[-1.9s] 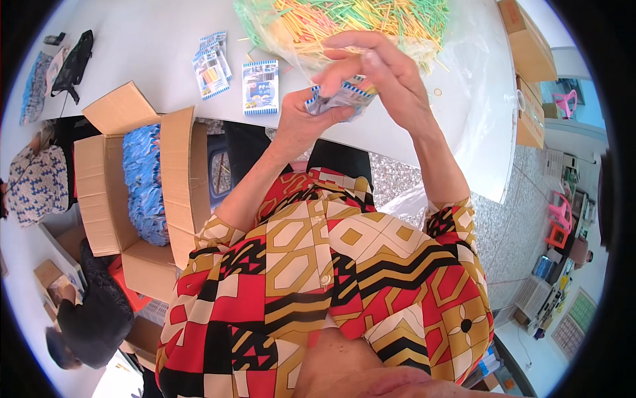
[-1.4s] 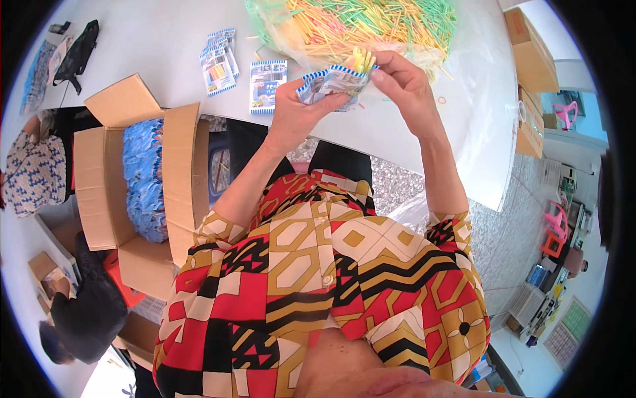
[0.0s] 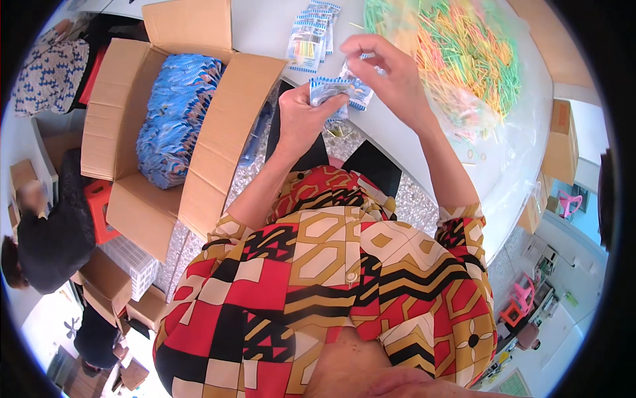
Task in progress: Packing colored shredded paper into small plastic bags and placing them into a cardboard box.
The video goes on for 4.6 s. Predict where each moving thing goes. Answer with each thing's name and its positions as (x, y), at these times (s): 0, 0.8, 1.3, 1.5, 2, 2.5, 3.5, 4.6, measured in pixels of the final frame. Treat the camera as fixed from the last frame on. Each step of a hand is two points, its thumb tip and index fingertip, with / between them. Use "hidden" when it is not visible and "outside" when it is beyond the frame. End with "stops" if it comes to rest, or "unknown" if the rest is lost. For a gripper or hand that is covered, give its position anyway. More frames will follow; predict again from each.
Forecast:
blue-and-white plastic packet: (334, 96) (386, 106) (382, 112) (389, 112) (391, 110) (393, 112) hidden (398, 115)
bunch of pink paper strips: hidden hidden hidden hidden hidden (459, 94) (473, 88) (456, 112)
left hand: (343, 98)/(341, 90) (382, 110)/(379, 102) (382, 114)/(382, 108) (387, 121)/(388, 113) (394, 122)/(396, 106) (395, 124)/(398, 109) unknown
right hand: (351, 68)/(347, 51) (410, 105)/(409, 99) (404, 123)/(407, 115) (408, 126)/(412, 118) (469, 85)/(468, 78) (460, 96)/(464, 91) (468, 87)/(470, 93) (457, 112)/(454, 110)

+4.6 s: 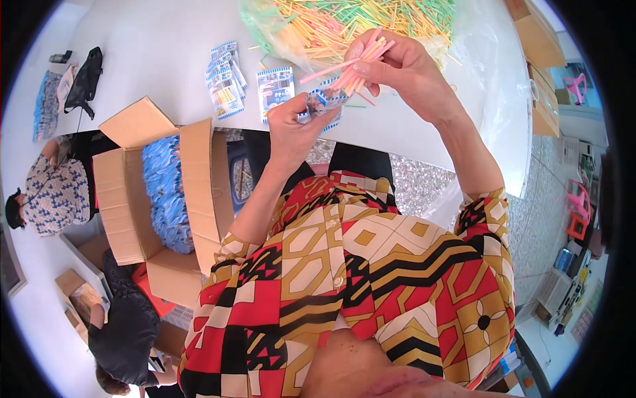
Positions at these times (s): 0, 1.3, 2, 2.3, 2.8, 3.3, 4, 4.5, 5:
blue-and-white plastic packet: (328, 102) (368, 31) (368, 27) (268, 62) (226, 89) (221, 75) stops
blue-and-white plastic packet: hidden hidden (296, 68) (257, 120) (238, 128) (241, 128) (261, 105) (279, 114) (305, 109)
bunch of pink paper strips: (358, 67) (380, 6) hidden hidden hidden hidden hidden hidden hidden
left hand: (332, 111)/(328, 95) (371, 36)/(366, 26) (309, 65)/(317, 71) (251, 113)/(268, 107) (241, 124)/(251, 120) (247, 126)/(254, 122) (269, 109)/(269, 109) (286, 109)/(273, 112) (313, 112)/(307, 110)
right hand: (358, 67)/(355, 66) (410, 5)/outside (391, 18)/(386, 12) (283, 41)/(283, 38) (230, 73)/(231, 65) (238, 116)/(233, 105) (276, 98)/(259, 82) (299, 108)/(294, 97) (324, 111)/(315, 101)

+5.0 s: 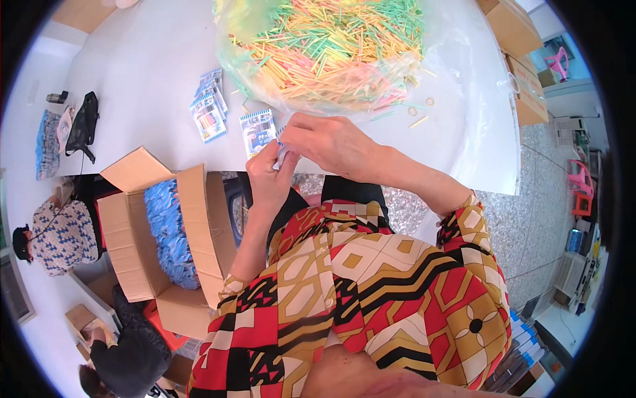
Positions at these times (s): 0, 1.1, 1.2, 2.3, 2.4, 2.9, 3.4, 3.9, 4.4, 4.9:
blue-and-white plastic packet: (282, 150) (306, 145) (306, 145) (309, 146) (309, 146) (306, 147) (310, 138) (311, 141) (309, 129) (305, 119)
bunch of yellow paper strips: hidden (341, 53) (341, 53) (340, 56) (345, 47) (341, 43) (340, 85) (321, 124) (309, 108) (299, 102)
left hand: (291, 151)/(286, 150) (306, 148)/(306, 134) (306, 148)/(307, 134) (311, 150)/(311, 141) (311, 149)/(310, 141) (309, 149)/(308, 144) (312, 143)/(310, 137) (315, 143)/(313, 137) (312, 132)/(309, 126) (310, 121)/(307, 116)
right hand: (299, 151)/(289, 143) (354, 63)/(356, 57) (354, 63)/(357, 58) (348, 60)/(352, 57) (350, 56)/(354, 54) (339, 49)/(340, 46) (333, 91)/(329, 84) (324, 128)/(314, 122) (319, 111)/(305, 102) (316, 96)/(295, 85)

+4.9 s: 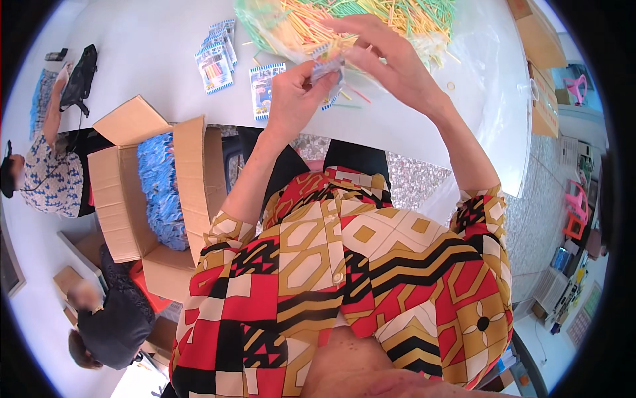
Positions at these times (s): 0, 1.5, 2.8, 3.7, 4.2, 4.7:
blue-and-white plastic packet: (328, 77) (311, 93) (327, 97) (331, 81) (237, 61) (216, 71)
bunch of yellow paper strips: (331, 54) (313, 77) hidden hidden hidden hidden
few pink and green paper strips: (356, 99) (348, 89) (336, 86) hidden hidden hidden
left hand: (333, 80)/(329, 74) (316, 96)/(307, 94) (336, 104)/(333, 98) (308, 94)/(304, 71) (226, 61)/(229, 65) (207, 68)/(201, 66)
right hand: (349, 51)/(328, 36) (357, 97)/(356, 91) (348, 91)/(337, 82) (348, 68)/(344, 63) (314, 56)/(307, 51) (324, 84)/(321, 79)

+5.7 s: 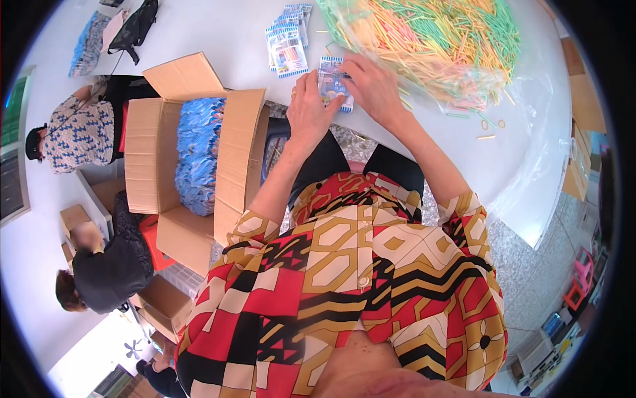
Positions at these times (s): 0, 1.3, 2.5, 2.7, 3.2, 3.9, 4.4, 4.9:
blue-and-white plastic packet: hidden (357, 103) (390, 111) (391, 114) (397, 142) (398, 128) (397, 119) (400, 117)
bunch of empty blue-and-white packets: (335, 83) (349, 88) (362, 98) (367, 98) (379, 112) (373, 108) (369, 101) (371, 99)
bunch of yellow and pink paper strips: hidden hidden hidden hidden hidden hidden (445, 35) (461, 48)
left hand: (341, 99)/(311, 73) (364, 95)/(367, 85) (383, 119)/(379, 94) (385, 118)/(380, 95) (386, 130)/(385, 117) (389, 136)/(384, 111) (388, 124)/(384, 109) (387, 124)/(383, 105)
right hand: (345, 80)/(343, 69) (370, 95)/(371, 66) (408, 113)/(405, 92) (411, 118)/(409, 105) (416, 147)/(412, 141) (447, 57)/(449, 49) (440, 57)/(444, 46) (453, 44)/(452, 47)

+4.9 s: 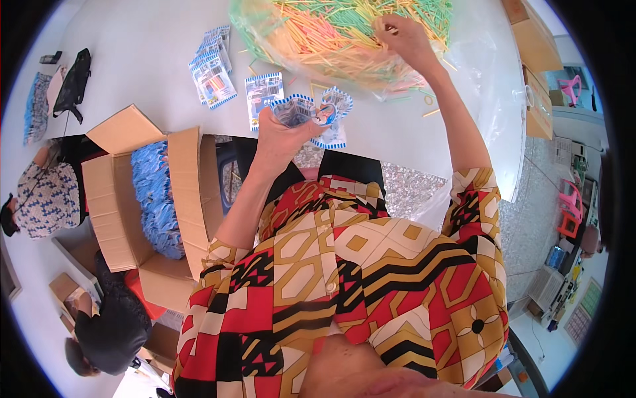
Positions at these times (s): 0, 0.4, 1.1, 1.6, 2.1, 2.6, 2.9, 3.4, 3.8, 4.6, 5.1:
blue-and-white plastic packet: (333, 115) (338, 116) (339, 116) (339, 107) (345, 105) (349, 83) (342, 79) (307, 55) (222, 83) (217, 96) (217, 96)
bunch of empty blue-and-white packets: (292, 110) (299, 109) (300, 111) (300, 105) (315, 107) (304, 91) (294, 90) (269, 110) (239, 135) (255, 118) (279, 117)
bunch of yellow and pink paper strips: (384, 28) (374, 66) (367, 81) (366, 78) (372, 64) (369, 49) (360, 48) hidden hidden hidden hidden
left hand: (321, 126)/(313, 109) (328, 122)/(323, 112) (330, 121)/(326, 110) (330, 111)/(327, 98) (336, 109)/(336, 99) (335, 89)/(334, 81) (328, 86)/(327, 77) (275, 98)/(288, 93) (235, 126)/(253, 117) (281, 114)/(275, 102) (298, 119)/(293, 108)
right hand: (375, 26)/(375, 29) (381, 51)/(367, 48) (360, 82)/(355, 77) (351, 88)/(348, 80) (357, 77)/(357, 74) (389, 34)/(355, 32) (385, 43)/(355, 39) (330, 42)/(326, 35) (228, 67)/(229, 66) (281, 115)/(280, 103) (310, 108)/(308, 91)

